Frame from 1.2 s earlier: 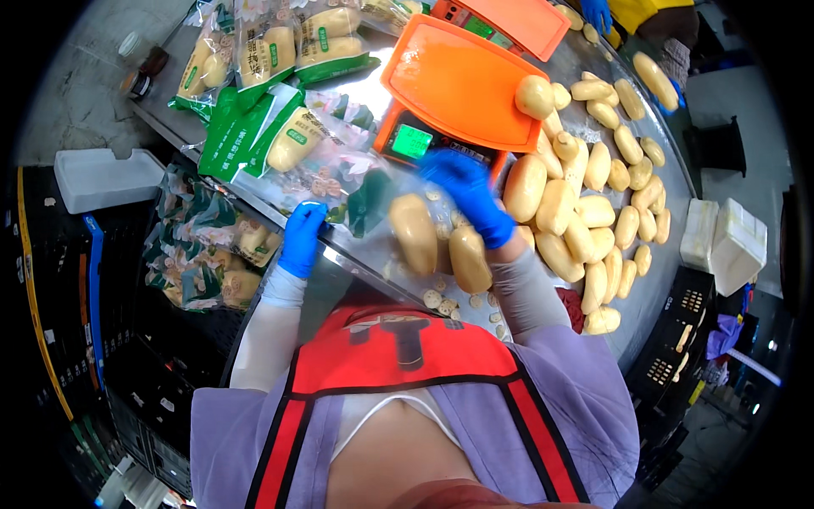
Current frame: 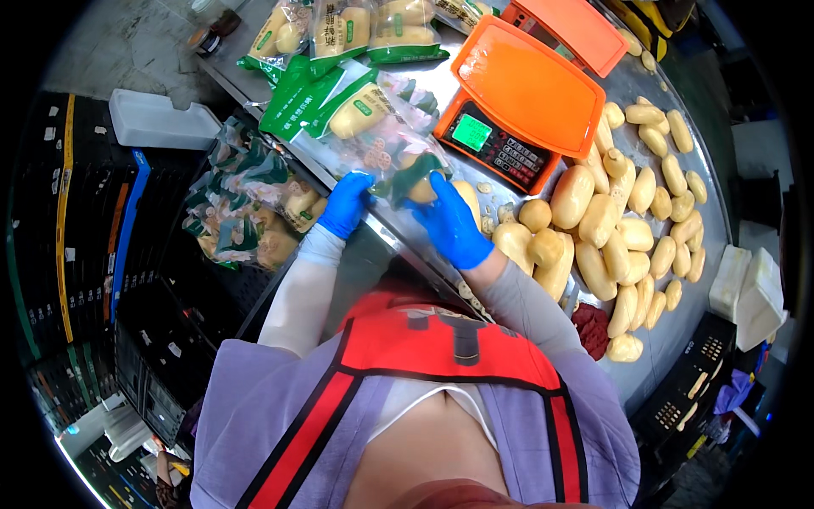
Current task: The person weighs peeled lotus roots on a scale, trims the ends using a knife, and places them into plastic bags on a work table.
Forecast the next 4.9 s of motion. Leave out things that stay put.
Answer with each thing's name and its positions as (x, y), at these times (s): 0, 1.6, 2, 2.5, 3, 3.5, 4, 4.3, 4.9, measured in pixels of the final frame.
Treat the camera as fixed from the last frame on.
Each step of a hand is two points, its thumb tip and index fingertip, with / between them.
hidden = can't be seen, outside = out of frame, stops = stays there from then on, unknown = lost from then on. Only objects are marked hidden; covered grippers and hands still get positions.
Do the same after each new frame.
green and clear printed bag holding lotus root: (375, 130) (229, 227) (270, 206) (262, 203) (261, 195) (271, 204) stops
small round peeled lotus root: (421, 177) (239, 232) (286, 210) (273, 212) (274, 205) (289, 222) hidden hidden hidden
large thick peeled lotus root: (513, 247) (513, 247) (513, 247) (513, 247) (507, 249) (518, 254) (513, 258) (524, 229) (546, 89)
left hand: (369, 177)/(371, 180) (201, 229)/(198, 214) (253, 212)/(252, 210) (240, 195)/(240, 188) (237, 203)/(233, 196) (239, 171)/(215, 157) (485, 232)/(489, 208) (513, 222)/(519, 189) (538, 93)/(514, 68)
right hand: (432, 184)/(422, 174) (479, 187)/(469, 174) (532, 189)/(520, 175) (588, 242)/(588, 228) (498, 288)/(507, 257) (542, 269)/(534, 248) (552, 255)/(526, 238) (569, 237)/(558, 222) (615, 231)/(611, 219)

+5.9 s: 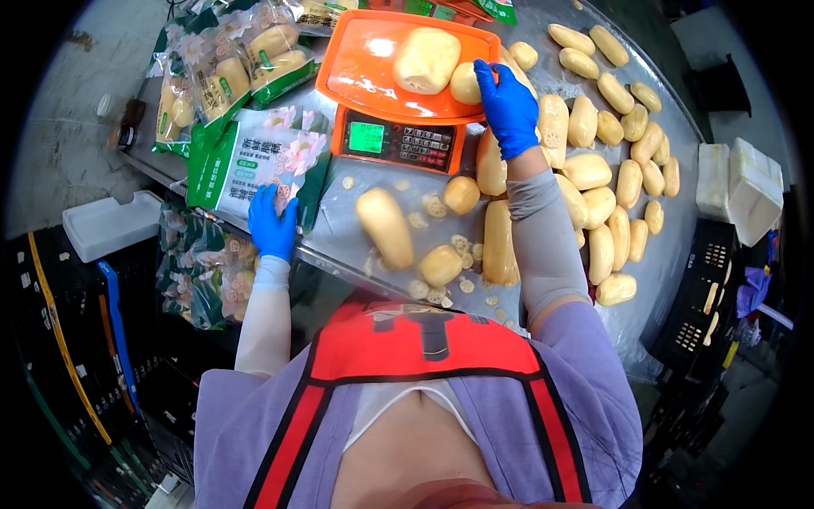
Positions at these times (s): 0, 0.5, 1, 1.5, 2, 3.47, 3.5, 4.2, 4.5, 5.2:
small round peeled lotus root: (468, 83) (470, 83) (470, 83) (469, 82) (551, 111) (538, 105) stops
short tan peeled lotus root: (609, 127) (609, 127) (609, 127) (609, 127) (609, 127) (605, 148) (604, 149) (464, 220) (450, 255) (459, 259)
left hand: (293, 203)/(274, 186) (295, 202)/(276, 185) (303, 202)/(277, 184) (312, 205)/(284, 183) (297, 205)/(290, 201) (293, 206)/(288, 204) (294, 206)/(288, 204) (432, 248)/(434, 191) (444, 282)/(440, 228) (455, 287)/(460, 240)
right hand: (479, 70)/(495, 67) (536, 156)/(530, 144) (540, 203)/(543, 189) (459, 102)/(479, 58) (533, 116)/(562, 96) (625, 156)/(611, 141) (624, 158)/(609, 142) (485, 245)/(474, 181) (458, 259)/(459, 221) (510, 236)/(494, 225)

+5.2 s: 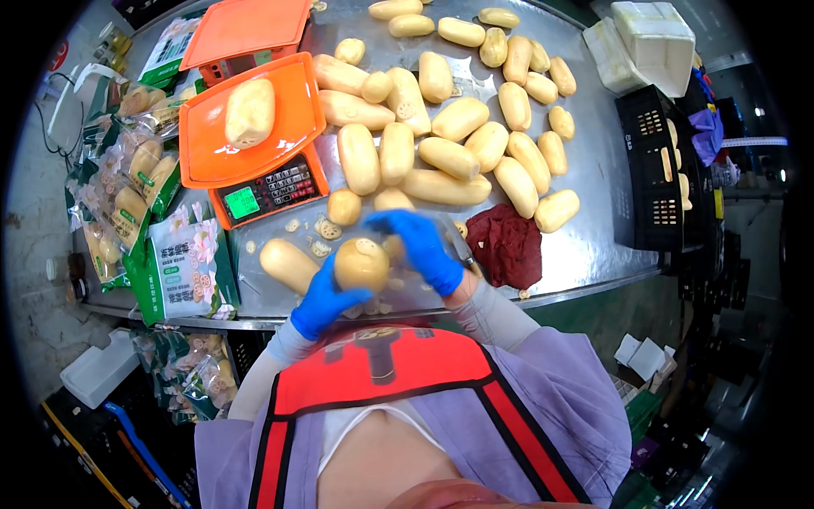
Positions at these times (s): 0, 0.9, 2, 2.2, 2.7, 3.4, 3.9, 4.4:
short tan peeled lotus root: (361, 266) (333, 243) (333, 236) (335, 243) (319, 242) (336, 243) (328, 232) (343, 251)
oval yellowish peeled lotus root: (493, 47) (493, 46) (485, 40) (485, 40) (487, 41) (488, 51) (526, 76) (692, 167)
left hand: (368, 293)/(358, 249) (345, 265)/(326, 239) (342, 259)/(326, 231) (345, 266)/(327, 237) (332, 262)/(311, 239) (349, 263)/(326, 236) (342, 253)/(319, 225) (356, 269)/(333, 240)
right hand: (393, 221)/(376, 219) (489, 56)/(511, 54) (531, 56)/(524, 58) (514, 58)/(508, 61) (474, 44)/(494, 46) (474, 50)/(502, 54) (550, 75)/(530, 70) (595, 114)/(590, 111)

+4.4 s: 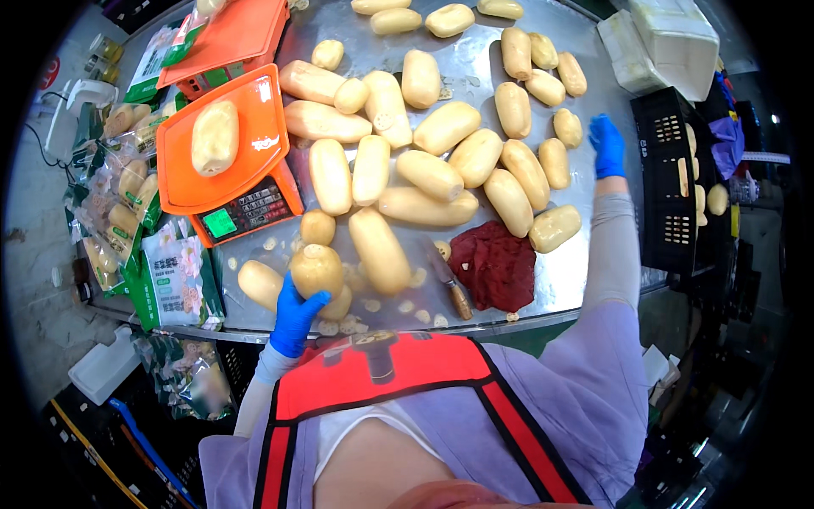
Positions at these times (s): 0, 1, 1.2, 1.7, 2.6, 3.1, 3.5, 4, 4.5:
short tan peeled lotus root: (317, 272) (301, 251) (302, 251) (279, 263) (206, 244) (213, 266) (221, 290) stops
plump pale peeled lotus root: (543, 51) (551, 49) (551, 55) (503, 97) (275, 251) (247, 261) (227, 265) (205, 268) (192, 283)
left hand: (328, 292)/(311, 258) (310, 273)/(291, 253) (311, 273)/(293, 251) (289, 280)/(275, 254) (212, 246)/(213, 229) (228, 266)/(218, 253) (237, 295)/(219, 280) (207, 287)/(210, 284) (188, 283)/(195, 287)
right hand: (615, 125)/(610, 121) (546, 59)/(568, 44) (550, 63)/(578, 54) (529, 111)/(510, 95) (306, 251)/(303, 216) (267, 254)/(269, 230) (265, 232)/(247, 244) (226, 263)/(227, 234) (199, 290)/(199, 253)

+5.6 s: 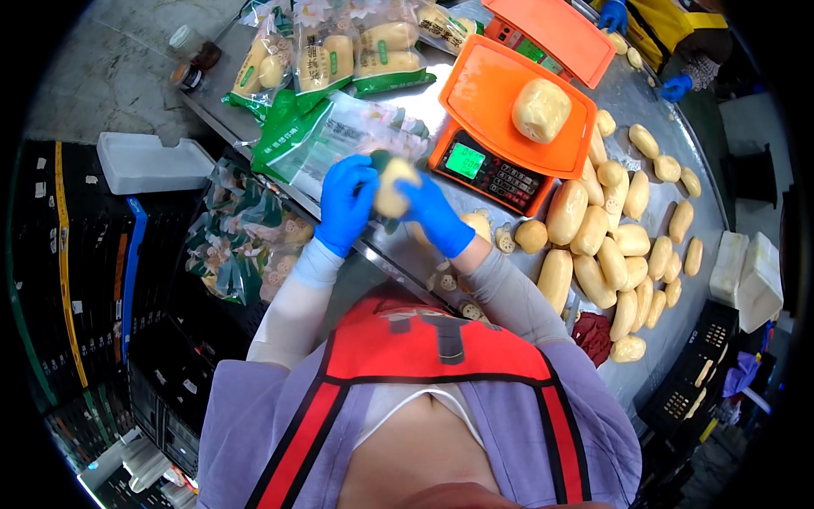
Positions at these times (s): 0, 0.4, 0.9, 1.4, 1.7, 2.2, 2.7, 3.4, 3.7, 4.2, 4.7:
short tan peeled lotus root: (420, 230) (420, 230) (420, 230) (420, 230) (420, 230) (420, 230) (423, 226) (426, 220) (389, 207) (341, 179) (318, 169)
plump pale peeled lotus root: (394, 187) (375, 177) (357, 167) (349, 166) (333, 171) (330, 167) (305, 166) (294, 151) (293, 150) (289, 153) (286, 153)
green and clear printed plastic bag: (337, 155) (338, 144) (333, 150) (323, 156) (315, 163) (319, 164) (313, 172) (314, 165) (316, 164) (312, 164) (309, 167)
left hand: (375, 183)/(373, 175) (373, 187)/(371, 181) (384, 197)/(383, 189) (346, 198)/(334, 189) (337, 201)/(347, 195) (351, 204)/(357, 202) (364, 215)/(368, 217) (326, 198)/(339, 199) (327, 195)/(340, 196) (329, 196)/(345, 198) (317, 205)/(326, 202)
right hand: (406, 177)/(393, 172) (391, 178)/(375, 179) (370, 188)/(371, 189) (362, 184)/(360, 182) (355, 204)/(357, 202) (359, 198)/(356, 187) (343, 187)/(343, 180) (435, 243)/(425, 196) (393, 230)/(394, 173) (350, 190)/(357, 163) (357, 174)/(356, 150)

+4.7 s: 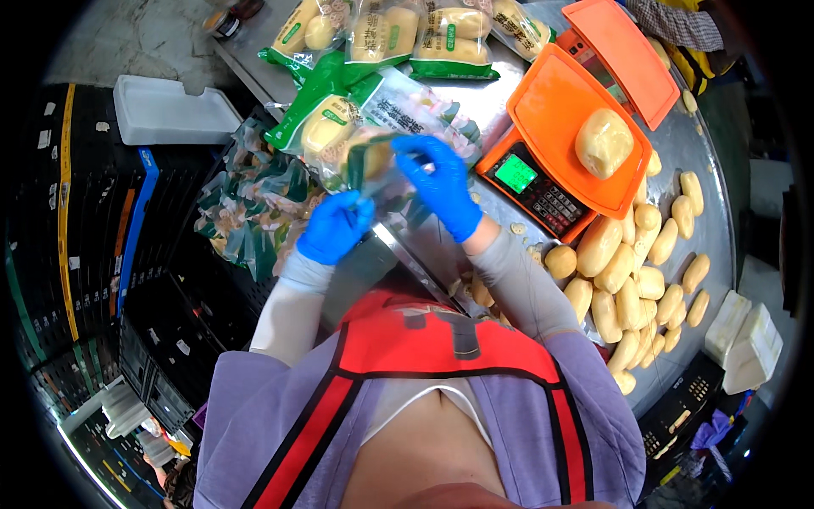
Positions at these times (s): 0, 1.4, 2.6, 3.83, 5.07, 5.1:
short tan peeled lotus root: (362, 155) (219, 306) hidden hidden hidden hidden
plump pale peeled lotus root: (327, 127) (258, 290) hidden hidden hidden hidden
green and clear printed plastic bag: (346, 144) (223, 278) (294, 216) stops
left hand: (352, 190)/(362, 188) (189, 296)/(172, 278) (242, 129)/(237, 124) (434, 223)/(440, 199) (450, 223)/(452, 202) (451, 224)/(453, 202)
right hand: (403, 166)/(407, 140) (411, 202)/(400, 165) (619, 322)/(621, 311) (661, 351)/(660, 351) (668, 328)/(674, 317) (666, 325)/(673, 312)

